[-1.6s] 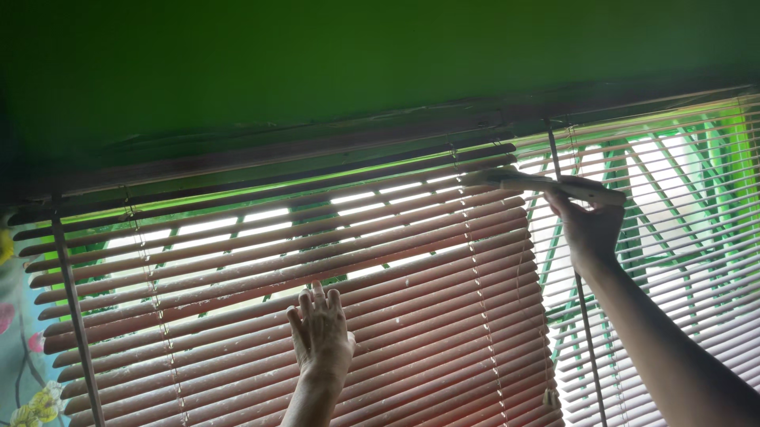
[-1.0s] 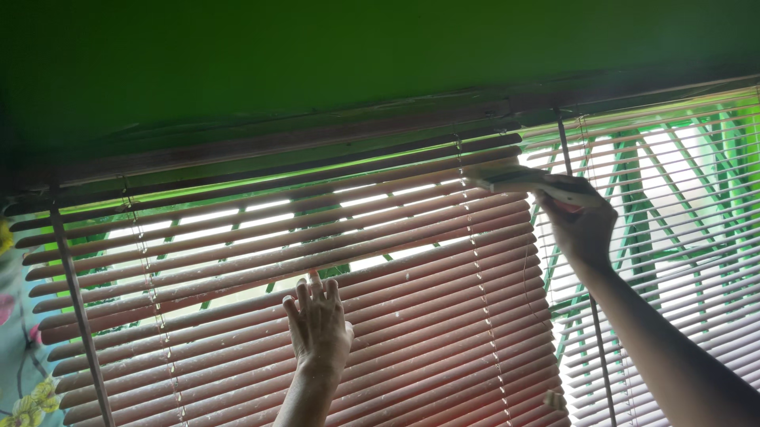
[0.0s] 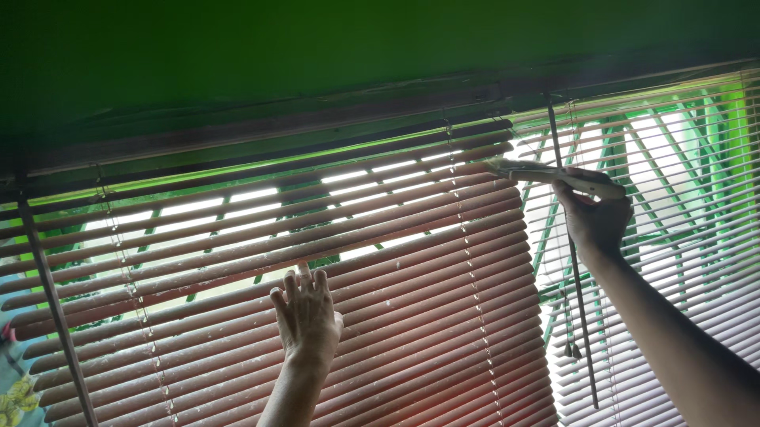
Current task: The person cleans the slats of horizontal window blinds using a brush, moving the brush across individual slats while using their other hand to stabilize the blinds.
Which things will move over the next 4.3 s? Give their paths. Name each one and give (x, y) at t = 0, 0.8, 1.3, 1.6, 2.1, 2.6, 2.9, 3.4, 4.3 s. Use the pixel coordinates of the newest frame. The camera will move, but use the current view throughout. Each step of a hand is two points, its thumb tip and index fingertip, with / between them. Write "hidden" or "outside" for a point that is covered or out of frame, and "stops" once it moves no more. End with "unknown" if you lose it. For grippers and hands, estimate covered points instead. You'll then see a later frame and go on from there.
paintbrush with cream handle: (551, 176) (544, 175) (522, 185) (545, 185) (584, 201) (529, 189) (531, 185) (532, 187) (541, 204)
left hand: (329, 316)/(315, 278) (328, 316)/(313, 278) (327, 315)/(312, 276) (326, 317)/(312, 279) (326, 315)/(312, 277) (354, 298)/(333, 259) (351, 302)/(332, 262) (343, 313)/(325, 265) (341, 317)/(323, 271)
right hand: (557, 183)/(567, 170) (550, 180)/(562, 169) (530, 195)/(542, 182) (558, 197)/(571, 186) (597, 203)/(610, 202) (541, 199)/(553, 186) (541, 190)/(555, 178) (542, 194)/(557, 183) (551, 215)/(563, 203)

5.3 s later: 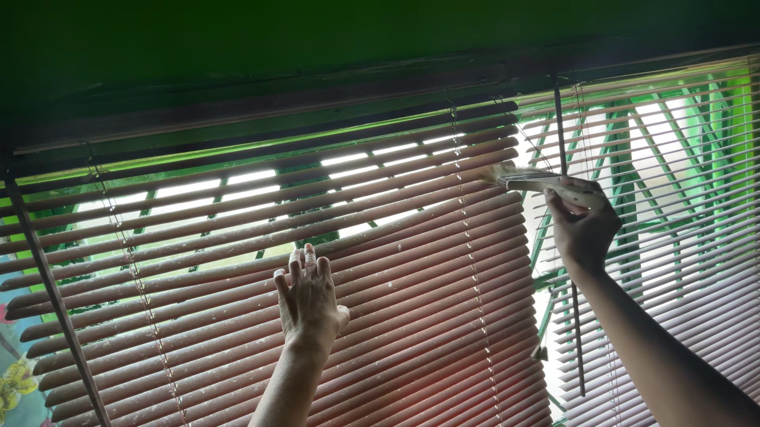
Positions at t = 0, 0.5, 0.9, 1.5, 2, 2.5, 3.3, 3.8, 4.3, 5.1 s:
paintbrush with cream handle: (538, 183) (507, 196) (552, 192) (521, 189) (523, 186) (539, 179) (356, 232) (373, 229) (427, 222) (207, 276)
left hand: (340, 311)/(317, 263) (332, 314)/(314, 263) (334, 316)/(314, 265) (329, 316)/(311, 265) (327, 323)/(309, 269) (328, 326)/(309, 271) (305, 330)/(283, 275) (263, 319)/(239, 271) (270, 323)/(246, 271) (180, 370)/(126, 329)
right hand: (550, 190)/(564, 181) (510, 211)/(524, 198) (561, 200)/(576, 193) (530, 194)/(543, 182) (527, 191)/(540, 180) (547, 184)/(562, 175) (353, 249)/(368, 232) (379, 241)/(390, 225) (433, 232)/(446, 218) (211, 287)/(226, 265)

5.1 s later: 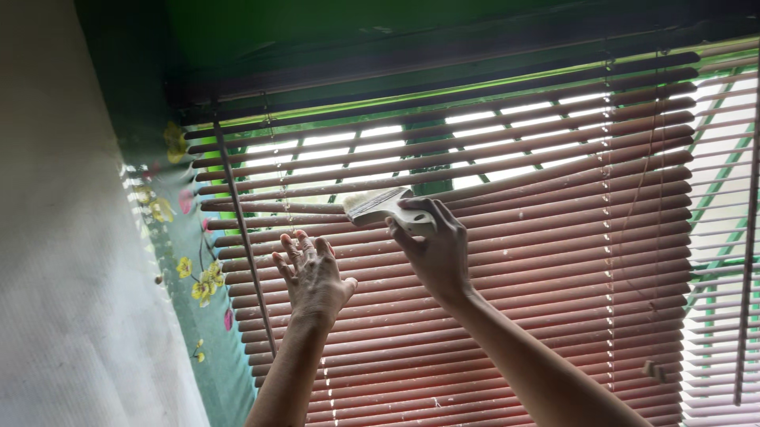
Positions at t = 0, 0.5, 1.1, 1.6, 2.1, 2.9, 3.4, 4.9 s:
paintbrush with cream handle: (387, 209) (328, 207) (402, 212) (552, 199) (580, 198) (325, 213) (428, 229) (476, 192)
left hand: (350, 283)/(317, 242) (335, 289)/(309, 244) (336, 293)/(307, 243) (338, 294)/(313, 247) (340, 290)/(317, 252) (316, 290)/(302, 261) (314, 298)/(308, 265) (316, 299)/(308, 268)
right hand: (389, 219)/(402, 202) (332, 214)/(344, 197) (410, 224)/(419, 205) (557, 216)/(570, 195) (583, 210)/(602, 196) (327, 223)/(341, 205) (434, 250)/(444, 231) (471, 208)/(490, 194)

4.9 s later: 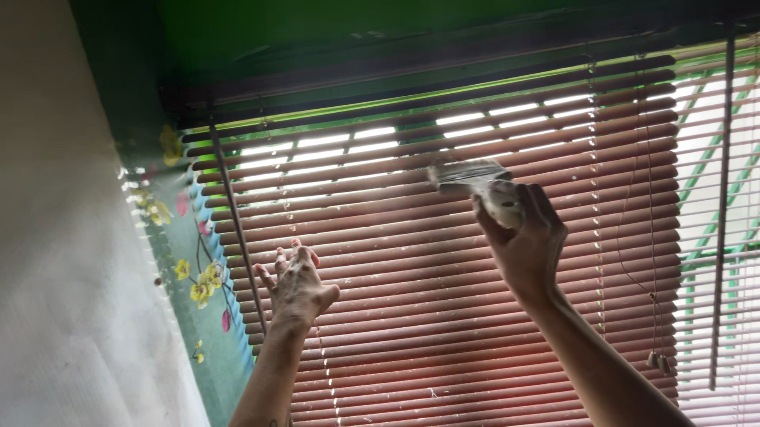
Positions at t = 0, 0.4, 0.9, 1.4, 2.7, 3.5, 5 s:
paintbrush with cream handle: (480, 185) (382, 187) (321, 188) (478, 178) (387, 189) (383, 175) (418, 172)
right hand: (475, 201)/(494, 186) (379, 198)/(391, 184) (329, 196)/(336, 176) (487, 184)/(498, 168) (389, 194)/(400, 179) (392, 196)/(398, 180) (420, 179)/(432, 164)

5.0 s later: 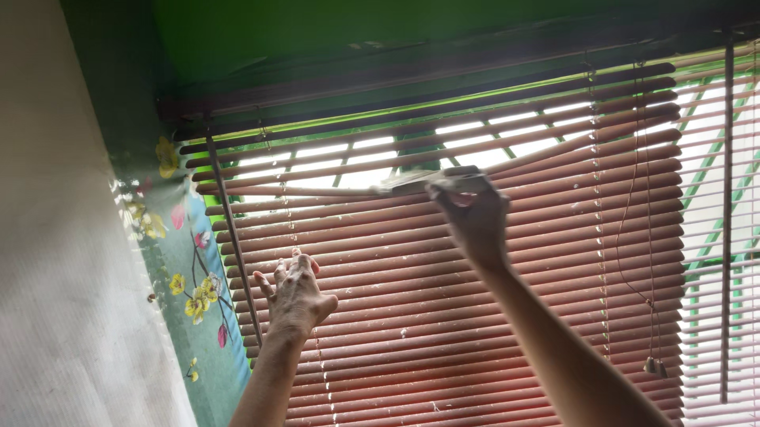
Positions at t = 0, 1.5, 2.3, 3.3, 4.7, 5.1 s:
paintbrush with cream handle: (427, 181) (360, 181) (302, 208) (560, 233) (519, 367) (494, 259)
left hand: (319, 306)/(316, 272) (313, 307)/(310, 273) (305, 312)/(301, 284) (346, 329)/(334, 296) (504, 382)/(489, 351) (395, 311)/(368, 270)
right hand: (430, 188)/(442, 173) (364, 190)/(371, 170) (305, 225)/(307, 201) (572, 259)/(581, 239) (537, 398)/(539, 373) (516, 302)/(505, 274)

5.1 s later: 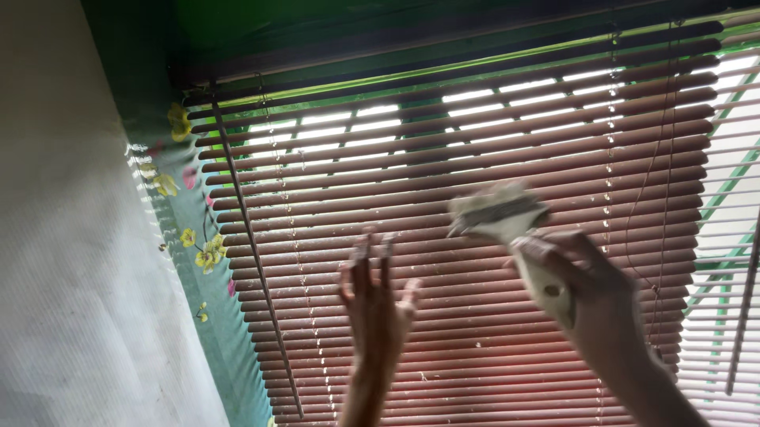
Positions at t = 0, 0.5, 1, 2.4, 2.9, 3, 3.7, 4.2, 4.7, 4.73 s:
paintbrush with cream handle: (514, 234) (483, 204) (386, 219) (317, 219) (390, 225) (384, 223) (344, 231) (379, 248) (334, 232) (334, 230)
left hand: (411, 279)/(386, 239) (350, 309)/(334, 284) (350, 310)/(333, 282) (349, 310)/(332, 280) (347, 304)/(327, 272) (348, 300)/(322, 269) (335, 312)/(325, 276) (331, 306)/(322, 275) (323, 305)/(300, 263) (323, 304)/(296, 262)
right hand: (533, 278)/(524, 249) (492, 235)/(486, 213) (397, 243)/(395, 225) (324, 240)/(325, 222) (398, 257)/(400, 232) (395, 246)/(397, 224) (353, 251)/(345, 237) (389, 270)/(382, 260) (347, 240)/(349, 223) (346, 240)/(347, 222)

